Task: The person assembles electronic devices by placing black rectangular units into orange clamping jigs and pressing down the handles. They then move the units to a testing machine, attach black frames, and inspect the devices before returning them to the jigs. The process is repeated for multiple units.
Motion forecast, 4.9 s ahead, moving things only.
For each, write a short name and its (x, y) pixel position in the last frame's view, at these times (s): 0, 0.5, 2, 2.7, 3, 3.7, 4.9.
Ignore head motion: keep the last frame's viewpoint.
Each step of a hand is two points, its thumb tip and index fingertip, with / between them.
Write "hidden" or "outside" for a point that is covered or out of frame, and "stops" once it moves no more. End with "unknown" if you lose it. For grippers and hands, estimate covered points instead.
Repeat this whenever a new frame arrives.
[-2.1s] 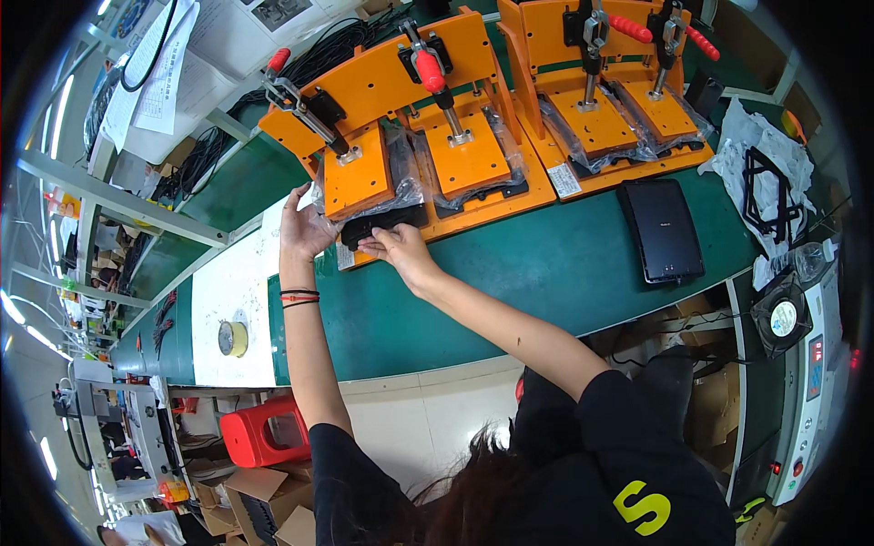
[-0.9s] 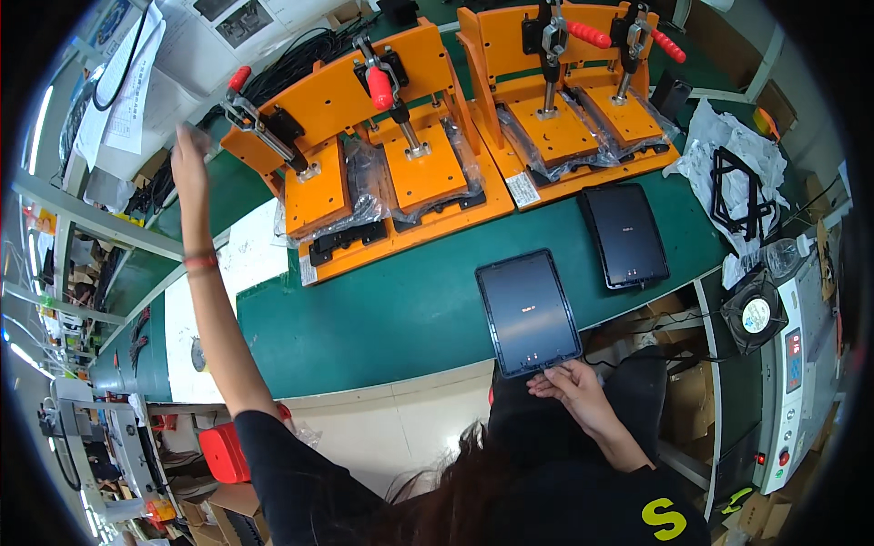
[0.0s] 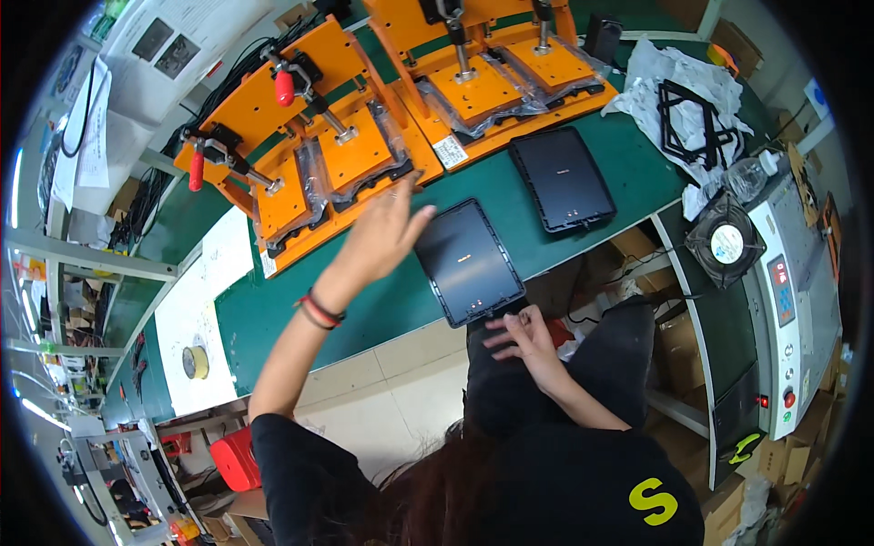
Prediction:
black tablet back cover: (468, 262) (469, 276) (567, 176) (559, 175) stops
black plastic frame: hidden hidden hidden hidden hidden outside (754, 487)
left hand: (423, 207)/(405, 172) (429, 197)/(433, 203) (546, 119)/(551, 115) (188, 156)/(181, 138) (235, 117)/(208, 95) (722, 374)/(730, 372) (732, 348)/(729, 351)
right hand: (509, 316)/(514, 323) (505, 327)/(532, 318) (595, 241)/(604, 227) (658, 293)/(666, 280) (666, 311)/(676, 301) outside (733, 538)/(735, 534)

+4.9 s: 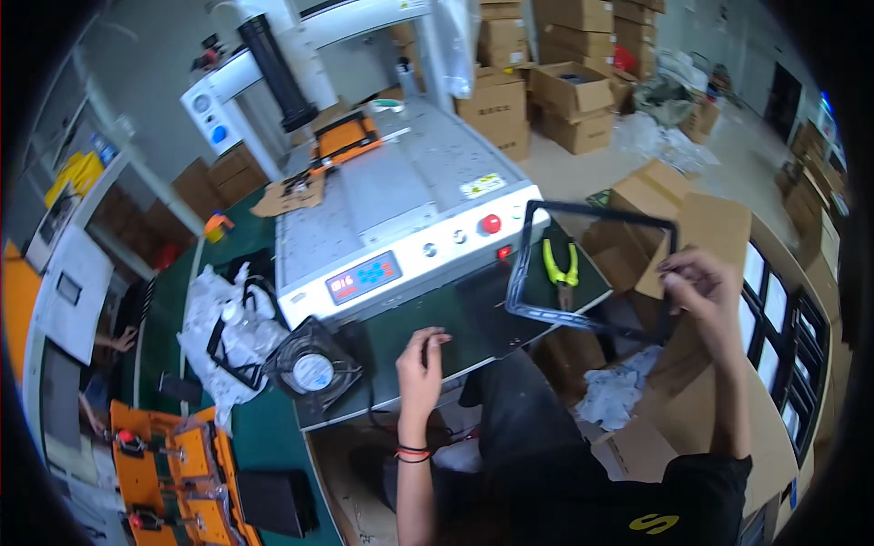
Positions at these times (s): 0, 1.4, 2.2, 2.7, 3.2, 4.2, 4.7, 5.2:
black plastic frame: (593, 270) (411, 394) (413, 398) (414, 394) (410, 400) (493, 340) (507, 315) (397, 155)
black plastic frame: (343, 139) (343, 139) (343, 139) (343, 139) (343, 139) (343, 139) (344, 169) (291, 441)
left hand: (430, 338)/(437, 335) (377, 337)/(391, 320) (374, 341)/(389, 323) (381, 336)/(396, 319) (379, 340)/(389, 324) (339, 155)/(268, 172) (372, 156)/(300, 158) (358, 479)/(218, 467)
right hand: (664, 275)/(659, 271) (557, 451)/(520, 297) (616, 439)/(655, 374) (570, 432)/(583, 362) (463, 436)/(449, 417) (542, 400)/(541, 387) (550, 385)/(552, 368) (397, 204)/(397, 189)

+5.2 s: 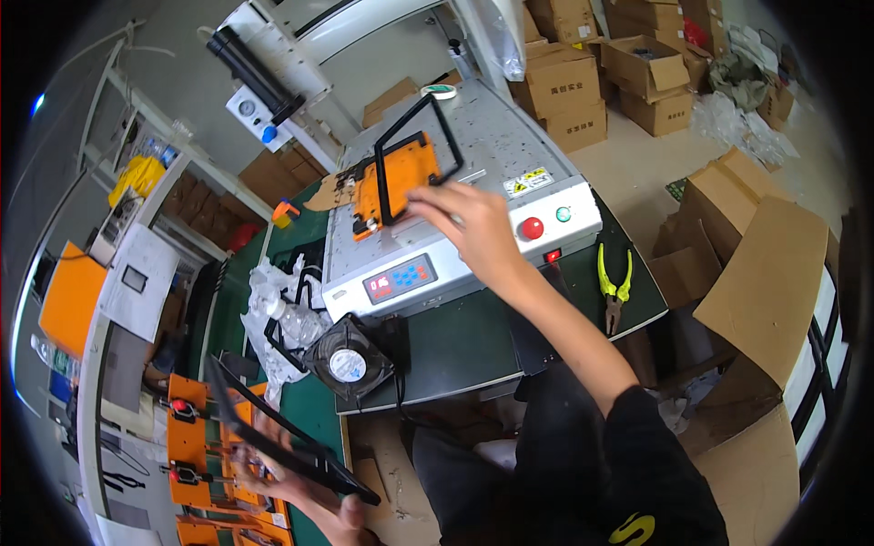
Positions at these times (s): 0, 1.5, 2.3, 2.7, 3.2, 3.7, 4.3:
black plastic frame: (417, 158) (387, 169) stops
black plastic frame: (287, 434) (404, 410) (502, 468) (448, 469) (416, 430) (420, 432) (423, 432)
flat black back panel: (538, 334) (538, 334) (538, 334) (538, 334) (463, 384) (424, 418) (426, 423)
left hand: (344, 474)/(235, 443) (444, 469)/(367, 416) (451, 484)/(558, 462) (424, 468)/(484, 428) (380, 454)/(429, 384) (382, 458)/(433, 375) (385, 456)/(431, 378)
right hand: (417, 212)/(418, 194) (532, 244)/(559, 181) (534, 418)/(436, 413) (541, 364)/(561, 314) (513, 443)/(504, 375) (470, 472)/(452, 414) (469, 473)/(453, 418)

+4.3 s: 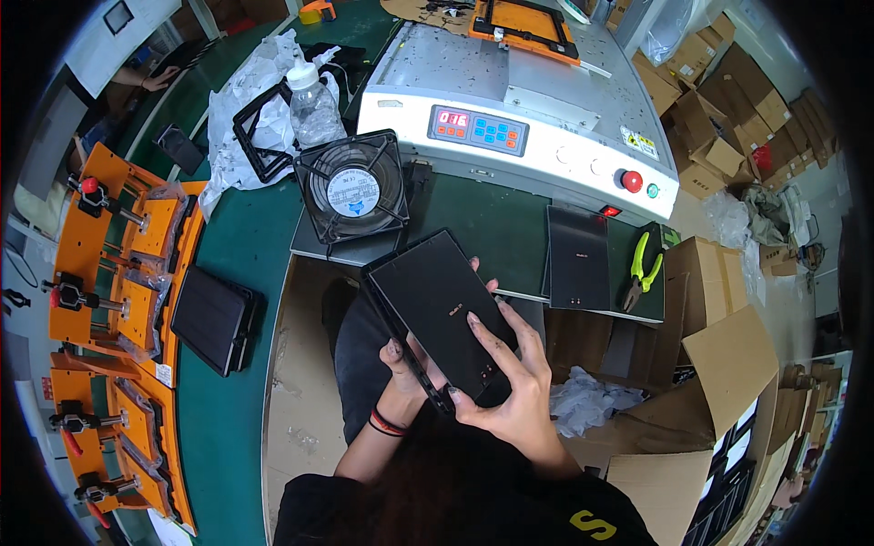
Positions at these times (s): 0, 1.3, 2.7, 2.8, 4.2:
black plastic frame: (436, 325) (432, 326) (240, 353) (242, 353) (222, 221)
flat black back panel: (445, 314) (435, 323) (247, 354) (249, 354) (229, 219)
left hand: (385, 345)/(452, 257) (381, 350)/(448, 263) (234, 376)/(215, 352) (233, 376)/(216, 353) (136, 183)/(111, 164)
right hand: (458, 391)/(476, 319) (440, 391)/(460, 327) (239, 325)/(238, 318) (240, 327)/(240, 324) (246, 254)/(231, 237)

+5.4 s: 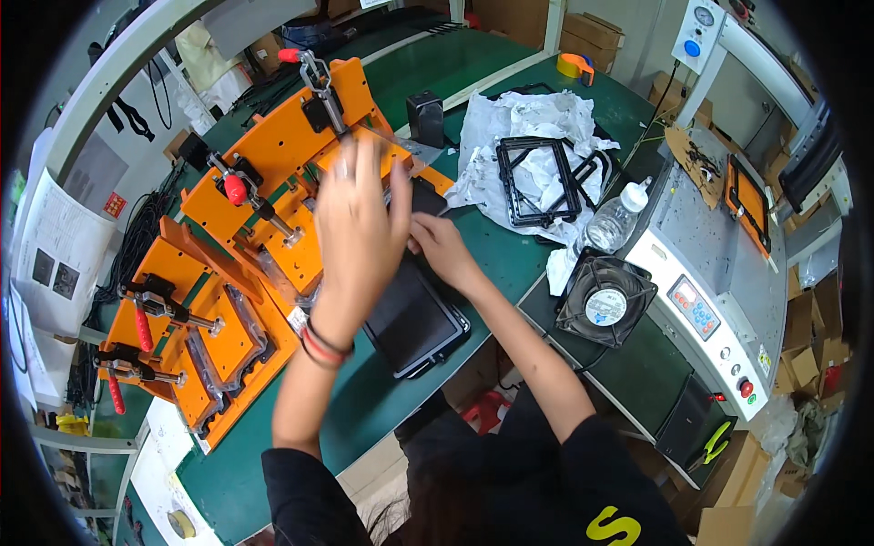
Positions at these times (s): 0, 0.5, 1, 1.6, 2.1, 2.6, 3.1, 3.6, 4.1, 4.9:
red-handled toggle clamp: (307, 68) (307, 68) (307, 68) (307, 68) (307, 68) (307, 68) (341, 77) (323, 101) (334, 106) (334, 106)
black plastic frame: (423, 201) (391, 206) (401, 197) (401, 193) (437, 215) (490, 244) (430, 323) (434, 316) (406, 297) (405, 317)
flat black back panel: (423, 201) (391, 206) (401, 197) (401, 193) (437, 215) (490, 244) (430, 323) (434, 316) (406, 297) (405, 317)
left hand: (391, 163)/(374, 145) (365, 236)/(352, 225) (375, 228)/(380, 206) (374, 223)/(373, 208) (381, 226)/(369, 216) (377, 210)/(358, 208) (256, 8)/outside (391, 91)/(375, 84) (360, 218)/(358, 210) (378, 253)/(366, 230)
right hand: (410, 222)/(397, 222) (394, 203)/(396, 197) (401, 215)/(411, 205) (394, 206)/(404, 204) (473, 236)/(481, 236) (524, 280)/(531, 282) (483, 352)/(488, 350) (487, 344)/(492, 342) (453, 332)/(456, 330) (446, 356)/(452, 349)

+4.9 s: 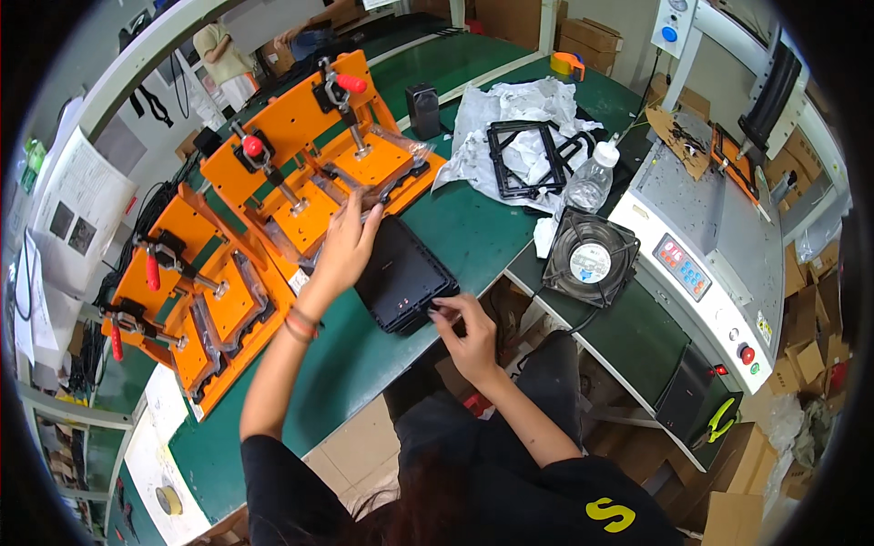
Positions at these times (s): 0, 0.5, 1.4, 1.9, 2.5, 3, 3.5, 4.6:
black plastic frame: hidden hidden hidden outside outside hidden (689, 485) (672, 403)
left hand: (377, 210)/(367, 194) (472, 283)/(530, 261) (655, 409)/(673, 392) (657, 374)/(663, 375) (671, 362)/(661, 378) (672, 364)/(668, 375) (673, 359)/(667, 372) (682, 334)/(681, 331)
right hand: (438, 312)/(444, 305) (571, 344)/(624, 308) unknown

